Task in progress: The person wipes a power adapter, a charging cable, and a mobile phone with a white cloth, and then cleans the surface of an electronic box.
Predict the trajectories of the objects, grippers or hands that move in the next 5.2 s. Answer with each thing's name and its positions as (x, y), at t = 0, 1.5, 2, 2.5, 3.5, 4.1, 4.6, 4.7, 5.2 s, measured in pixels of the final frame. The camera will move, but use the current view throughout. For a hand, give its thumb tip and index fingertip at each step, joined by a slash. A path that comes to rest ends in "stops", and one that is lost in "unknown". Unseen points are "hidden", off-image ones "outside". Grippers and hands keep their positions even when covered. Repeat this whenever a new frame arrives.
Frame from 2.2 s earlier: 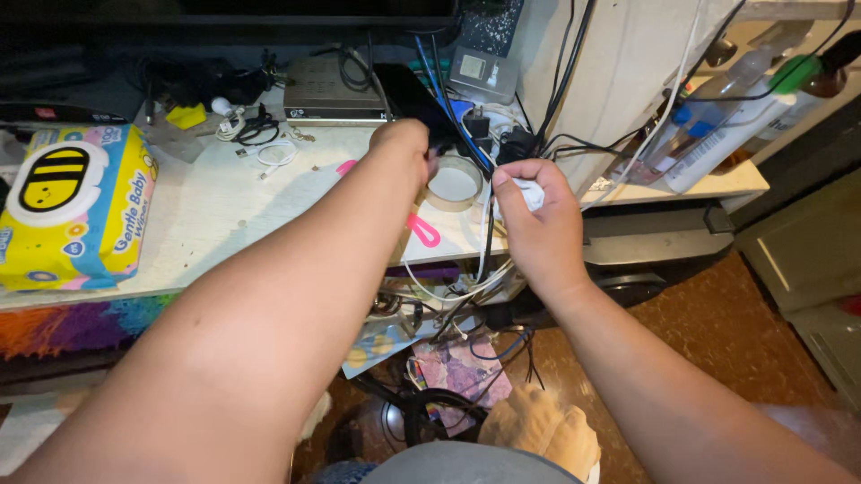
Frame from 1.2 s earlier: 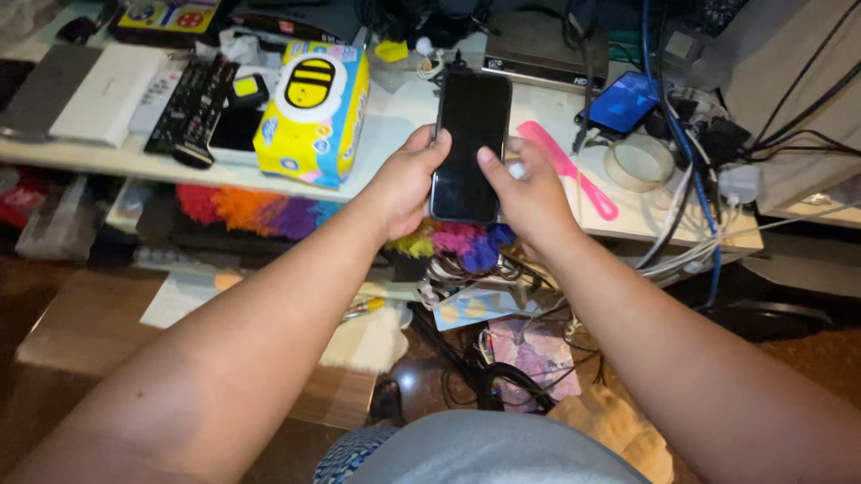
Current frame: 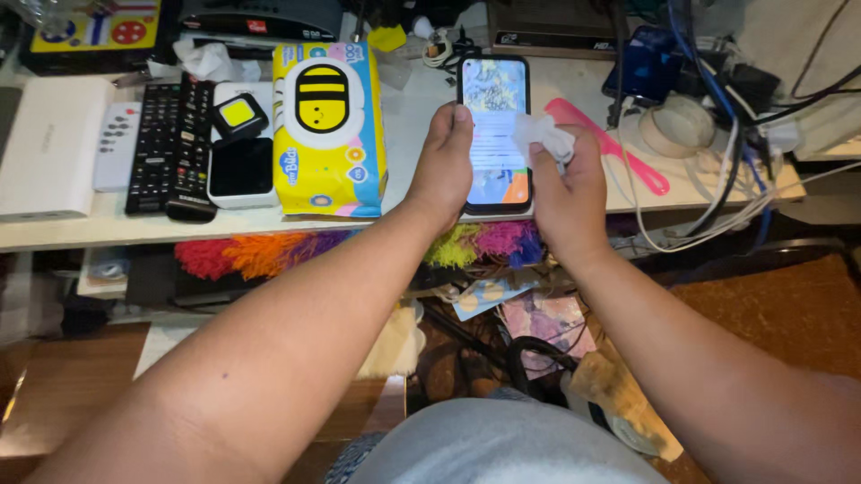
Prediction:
black smartphone with sticker-covered case: (495, 136) (487, 122) (520, 99) (542, 104) (531, 132) (519, 140) (518, 138) (525, 141) (532, 132)
crumpled white wipe: (545, 136) (517, 144) hidden hidden (481, 154) (538, 118) (532, 112) (487, 145) (476, 151)
left hand: (466, 109)/(479, 108) (439, 88)/(482, 90) (509, 124)/(508, 115) (548, 201)/(489, 126) (490, 176)/(481, 98) (501, 192)/(479, 86) (503, 190)/(474, 84) (501, 190)/(473, 82) (492, 188)/(471, 83)
right hand: (536, 144)/(546, 132) (460, 185)/(531, 102) (537, 140)/(545, 84) (566, 109)/(545, 97) (492, 191)/(479, 156) (547, 132)/(535, 121) (534, 121)/(533, 107) (514, 158)/(503, 142) (475, 160)/(472, 149)

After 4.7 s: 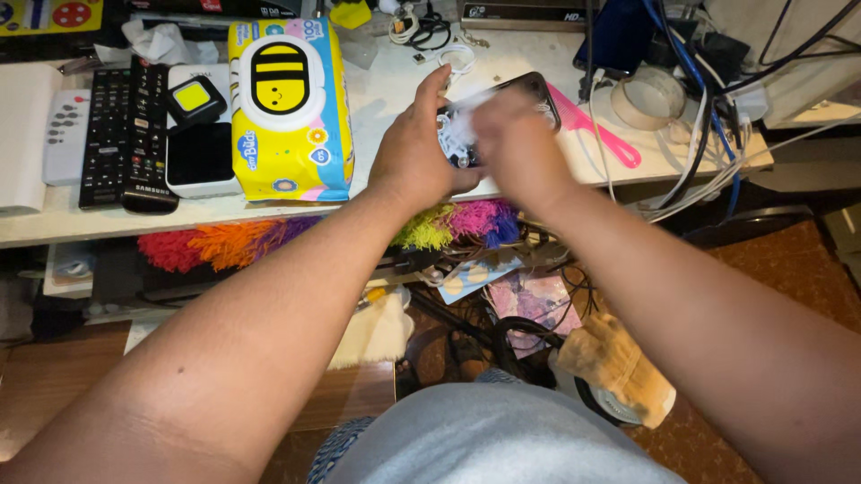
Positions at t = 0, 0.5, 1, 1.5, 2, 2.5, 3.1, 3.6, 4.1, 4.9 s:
black smartphone with sticker-covered case: (498, 122) (505, 113) (496, 120) (503, 123) (493, 117) (493, 118) (497, 118) (492, 119) (493, 119) (474, 117)
crumpled white wipe: (460, 129) (448, 135) (463, 132) (496, 145) (480, 141) (496, 131) (484, 116) (506, 91) (530, 96) (549, 84)
left hand: (477, 174)/(441, 64) (468, 173)/(439, 65) (474, 176)/(444, 69) (479, 174)/(461, 72) (470, 169)/(457, 72) (470, 170)/(457, 79) (474, 173)/(456, 76) (475, 173)/(455, 78) (477, 173)/(458, 82) (486, 155)/(437, 100)
right hand: (488, 141)/(476, 125) (448, 145)/(444, 133) (475, 160)/(475, 150) (510, 175)/(505, 159) (492, 169)/(492, 152) (507, 154)/(504, 135) (498, 139)/(478, 117) (517, 123)/(504, 95) (536, 119)/(530, 91) (556, 97)/(559, 81)

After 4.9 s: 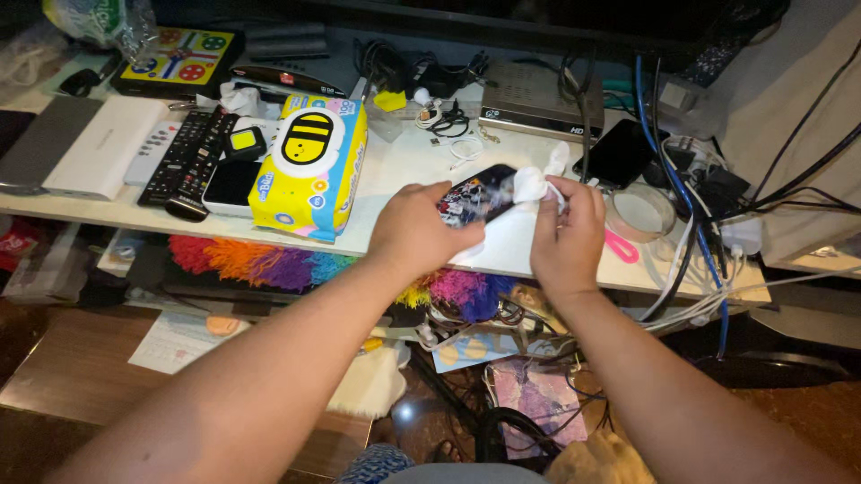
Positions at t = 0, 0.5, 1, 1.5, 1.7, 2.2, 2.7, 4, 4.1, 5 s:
black smartphone with sticker-covered case: (475, 199) (511, 169) (457, 157) (470, 162) (469, 167) (429, 167) (416, 173) (452, 161) (443, 163) (396, 167)
crumpled white wipe: (541, 181) (555, 148) (526, 197) (535, 188) (548, 177) (537, 185) stops
left hand: (480, 232)/(448, 181) (465, 167)/(511, 196) (457, 189)/(433, 178) (475, 196)/(439, 158) (481, 204)/(451, 158) (449, 205)/(415, 171) (389, 174)/(425, 186) (445, 224)/(462, 179) (453, 221)/(462, 184) (409, 223)/(422, 194)
right hand: (546, 193)/(550, 181) (550, 167)/(565, 155) (532, 199)/(543, 197) (541, 188)/(554, 188) (553, 177)/(565, 176) (542, 188)/(554, 184) (546, 188)/(557, 184) (536, 192)/(545, 186) stops

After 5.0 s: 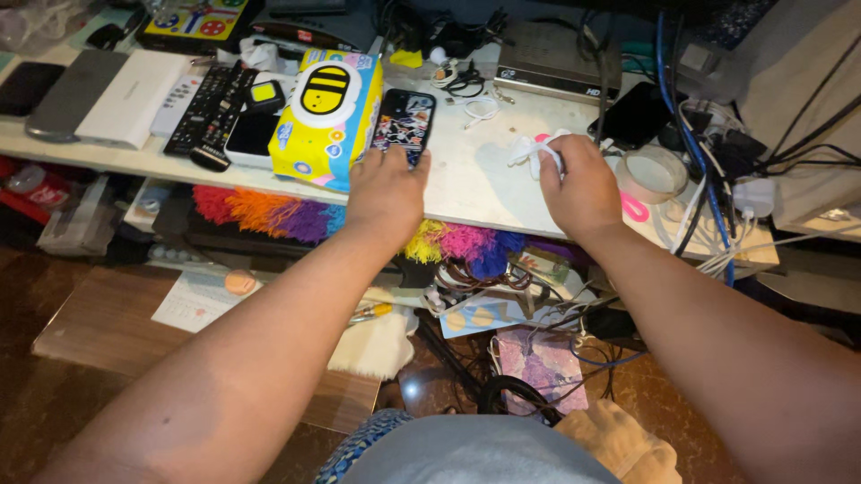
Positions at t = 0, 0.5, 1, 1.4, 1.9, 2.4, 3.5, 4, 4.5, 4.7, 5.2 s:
crumpled white wipe: (537, 153) (649, 148) (648, 146) (651, 150) (642, 147) (563, 113) (559, 134) (578, 125) (576, 118) (583, 117) (585, 133)
pink comb: (626, 203) (626, 203) (626, 203) (642, 153) (562, 160) (442, 126) (417, 73) stops
silver set-top box: (558, 62) (558, 62) (558, 62) (558, 62) (558, 62) (558, 62) (558, 62) (558, 62) (564, 63) (550, 59) (523, 124)
left hand: (412, 185)/(425, 157) (525, 180)/(523, 153) (603, 161)/(607, 137) (575, 167)/(590, 129) (525, 183)/(503, 156) (436, 128)/(438, 122) (507, 82)/(477, 61) (532, 83)/(533, 89) (534, 60)/(534, 85) (511, 66)/(491, 87) (487, 154)/(461, 122)
right hand: (543, 157)/(553, 151) (655, 151)/(669, 152) (662, 154)/(669, 154) (663, 159)/(672, 157) (659, 156)/(667, 154) (574, 123)/(583, 120) (569, 136)/(579, 135) (587, 127)/(595, 129) (585, 127)/(592, 126) (593, 127)/(605, 122) (596, 134)/(605, 136)

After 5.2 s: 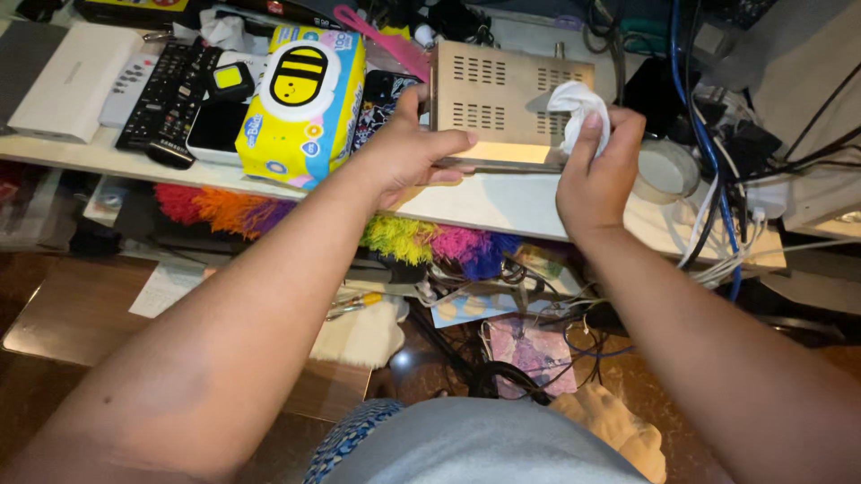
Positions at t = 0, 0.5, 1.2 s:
crumpled white wipe: (579, 113) (574, 143) (563, 157)
silver set-top box: (513, 105) (511, 142) (503, 161)
left hand: (472, 138)/(442, 95) (473, 203)/(460, 80) (463, 215)/(451, 99)
right hand: (591, 115)/(600, 117) (582, 149)/(597, 147) (562, 165)/(582, 157)

